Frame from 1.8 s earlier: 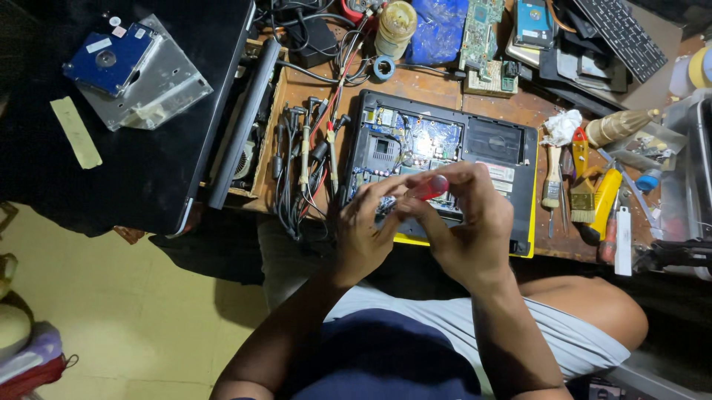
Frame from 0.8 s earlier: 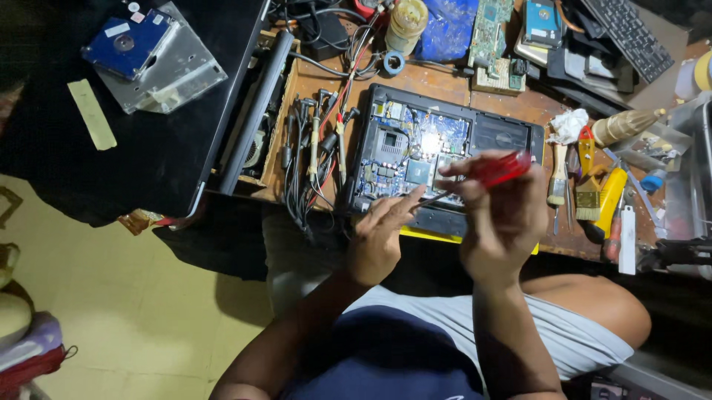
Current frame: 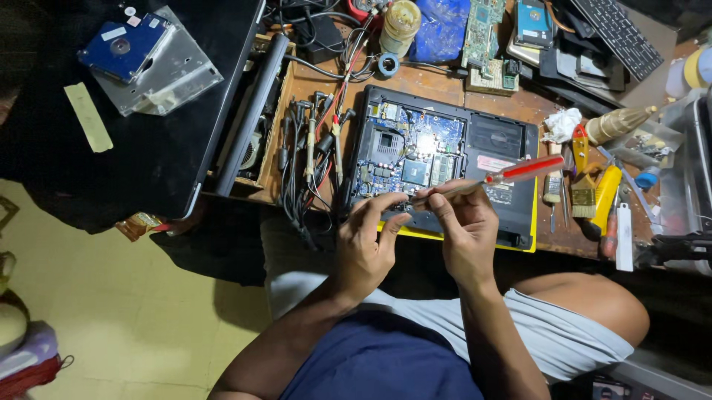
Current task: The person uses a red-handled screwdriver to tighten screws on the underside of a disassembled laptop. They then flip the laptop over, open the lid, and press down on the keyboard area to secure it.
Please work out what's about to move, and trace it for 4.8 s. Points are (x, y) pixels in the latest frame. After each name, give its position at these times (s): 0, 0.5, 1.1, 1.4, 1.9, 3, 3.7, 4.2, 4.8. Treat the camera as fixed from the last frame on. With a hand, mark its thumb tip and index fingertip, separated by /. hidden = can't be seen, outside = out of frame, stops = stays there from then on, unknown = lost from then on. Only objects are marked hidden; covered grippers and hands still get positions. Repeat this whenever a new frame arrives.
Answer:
red-handled screwdriver: (492, 178) (478, 206) (510, 225) (505, 241) (496, 251) (465, 222) (392, 161) (370, 163) (378, 154)
left hand: (404, 215)/(404, 197) (395, 209)/(400, 215) (375, 197)/(381, 202) (367, 196)/(379, 203) (365, 196)/(378, 207) (371, 208)/(382, 203) (350, 196)/(349, 186) (356, 177)/(357, 181) (354, 174)/(372, 183)
right hand: (435, 195)/(437, 191) (424, 208)/(427, 205) (447, 213)/(456, 214) (435, 222)/(444, 227) (424, 228)/(431, 234) (396, 206)/(399, 206) (369, 180)/(367, 180) (355, 187)/(354, 153) (347, 168)/(353, 123)

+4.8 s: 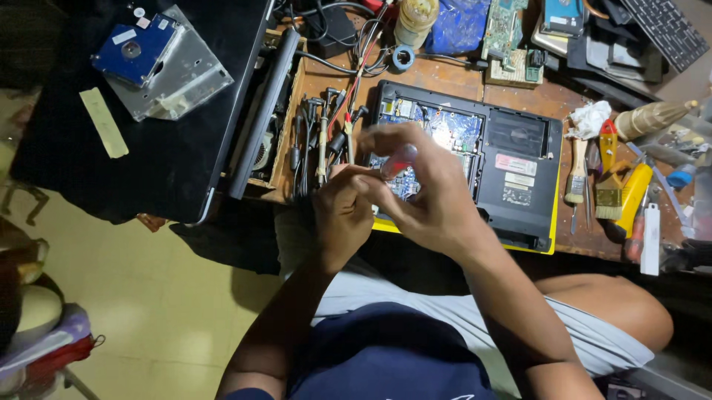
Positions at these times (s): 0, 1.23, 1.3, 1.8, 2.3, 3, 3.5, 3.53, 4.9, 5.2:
red-handled screwdriver: (393, 167) (378, 156) (379, 157) (391, 159) (494, 147) (510, 168) (502, 191) (503, 191) (558, 202) (555, 200)
left hand: (367, 178)/(386, 187) (369, 184)/(376, 174) (385, 187)/(375, 163) (373, 181)/(380, 183) (401, 183)/(397, 166) (414, 178)/(418, 166) (410, 192)/(418, 185) (411, 192)/(418, 184) (389, 166)/(401, 183) (393, 171)/(405, 188)
right hand: (361, 180)/(367, 134) (375, 171)/(363, 151) (379, 172)/(378, 147) (374, 171)/(388, 145) (442, 160)/(439, 153) (447, 170)/(446, 166) (447, 188)/(444, 187) (446, 189)/(444, 188) (489, 189)/(488, 192) (481, 188)/(483, 190)

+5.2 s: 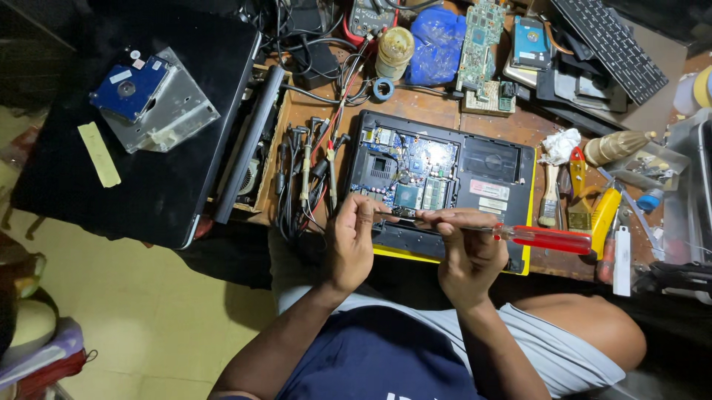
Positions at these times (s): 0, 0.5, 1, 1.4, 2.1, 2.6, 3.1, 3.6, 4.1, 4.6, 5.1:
red-handled screwdriver: (505, 233) (491, 228) (482, 228) (477, 229) (399, 165) (385, 163) (365, 166) (359, 154) (346, 163) (351, 167) (355, 167)
left hand: (365, 201)/(377, 217) (357, 210)/(369, 221) (352, 211)/(366, 220) (349, 215)/(361, 223) (321, 203)/(328, 186) (331, 190)/(344, 172) (357, 180)/(354, 170) (345, 188)/(365, 178) (345, 184)/(361, 194) (352, 178)/(366, 188) (343, 180)/(357, 189)
right hand: (441, 221)/(443, 222) (430, 221)/(433, 221) (420, 218)/(422, 220) (415, 223)/(417, 222) (370, 175)/(369, 180) (368, 178)/(364, 182) (351, 183)/(354, 176) (349, 165)/(340, 137) (339, 183)/(327, 125) (333, 182)/(328, 138) (330, 181)/(356, 161)

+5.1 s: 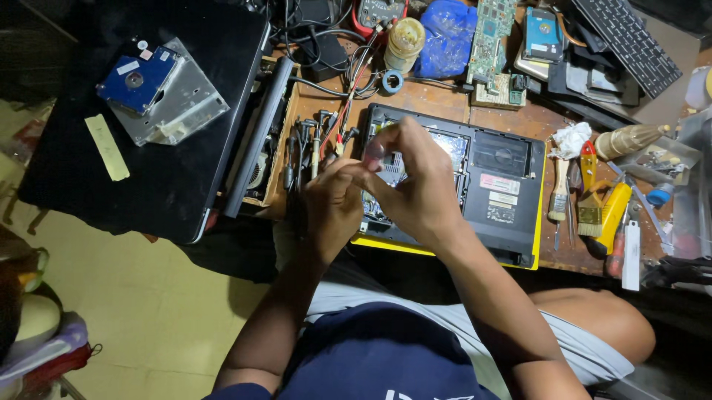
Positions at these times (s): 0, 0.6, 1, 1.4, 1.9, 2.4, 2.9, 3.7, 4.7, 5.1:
red-handled screwdriver: (373, 158) (369, 160) (369, 153) (362, 160) (483, 140) (532, 172) (535, 173) (536, 177) (554, 187) (552, 186)
left hand: (355, 172)/(370, 181) (356, 170)/(369, 184) (364, 173)/(371, 185) (368, 177)/(375, 186) (391, 183)/(405, 159) (457, 181)/(457, 167) (453, 180)/(453, 170) (443, 176)/(450, 171) (427, 166)/(437, 179) (446, 175)/(446, 185)
right hand: (347, 172)/(374, 152) (350, 168)/(380, 154) (361, 161)/(373, 142) (359, 170)/(359, 153) (473, 136)/(476, 121) (492, 168)/(484, 171) (492, 166)/(484, 172) (488, 170)/(484, 174) (517, 173)/(509, 173) (516, 179)/(508, 180)

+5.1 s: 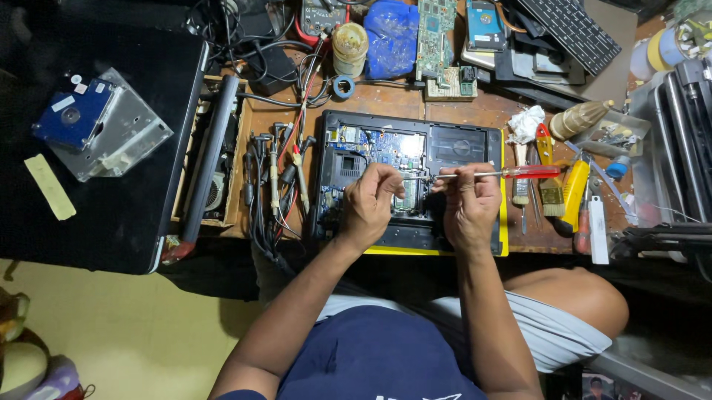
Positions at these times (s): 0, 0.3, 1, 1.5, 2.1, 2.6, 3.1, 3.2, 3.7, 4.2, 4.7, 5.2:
red-handled screwdriver: (504, 172) (505, 174) (528, 174) (528, 165) (502, 161) (478, 167) (499, 155) (496, 157) (501, 162) (486, 157) (428, 156) (475, 128)
left hand: (399, 174)/(401, 184) (400, 177)/(400, 184) (355, 162)/(361, 151) (376, 172)/(381, 160) (384, 175)/(390, 167) (444, 180)/(445, 174) (469, 194)/(456, 151) (464, 180)/(455, 162) (463, 169)/(451, 188) (454, 167)/(454, 175) (432, 176)/(444, 179) (348, 146)/(356, 140)
right hand: (469, 169)/(462, 171) (468, 170)/(460, 172) (498, 163)/(487, 165) (480, 167)/(475, 178) (454, 170)/(455, 178) (440, 172)/(457, 179) (477, 155)/(490, 131) (472, 155)/(496, 138) (464, 161)/(470, 141) (454, 157)/(466, 139) (437, 179)/(434, 175) (477, 170)/(467, 170)

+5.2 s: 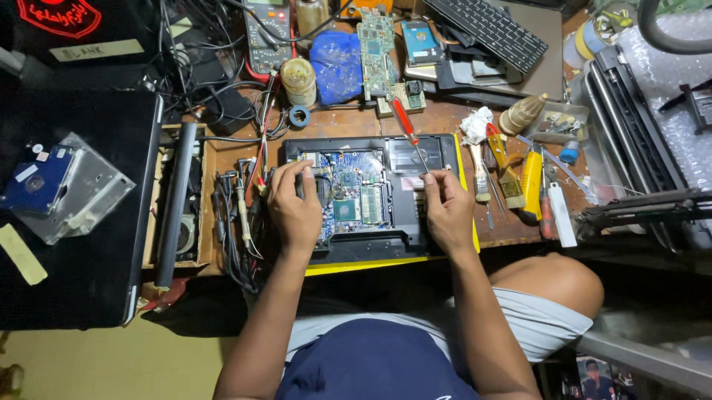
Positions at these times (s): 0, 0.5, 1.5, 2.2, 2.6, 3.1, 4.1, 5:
red-handled screwdriver: (413, 138) (440, 128) (474, 129) (471, 157) (467, 163) (467, 163) hidden hidden
disassembled black laptop: (372, 200) (372, 200) (372, 200) (372, 200) (372, 200) (375, 199) (397, 141) (389, 178)
left hand: (305, 170)/(312, 164) (307, 170)/(316, 168) (292, 173)/(301, 162) (296, 172)/(293, 162) (303, 173)/(282, 164) (291, 174)/(283, 169) (273, 152)/(270, 134) (299, 185)/(281, 109)
right hand: (430, 174)/(422, 176) (446, 175)/(439, 170) (469, 175)/(463, 173) (485, 195)/(485, 190) (481, 201)/(489, 199) (446, 176)/(461, 173) (545, 125)/(507, 122) (495, 219)/(458, 139)

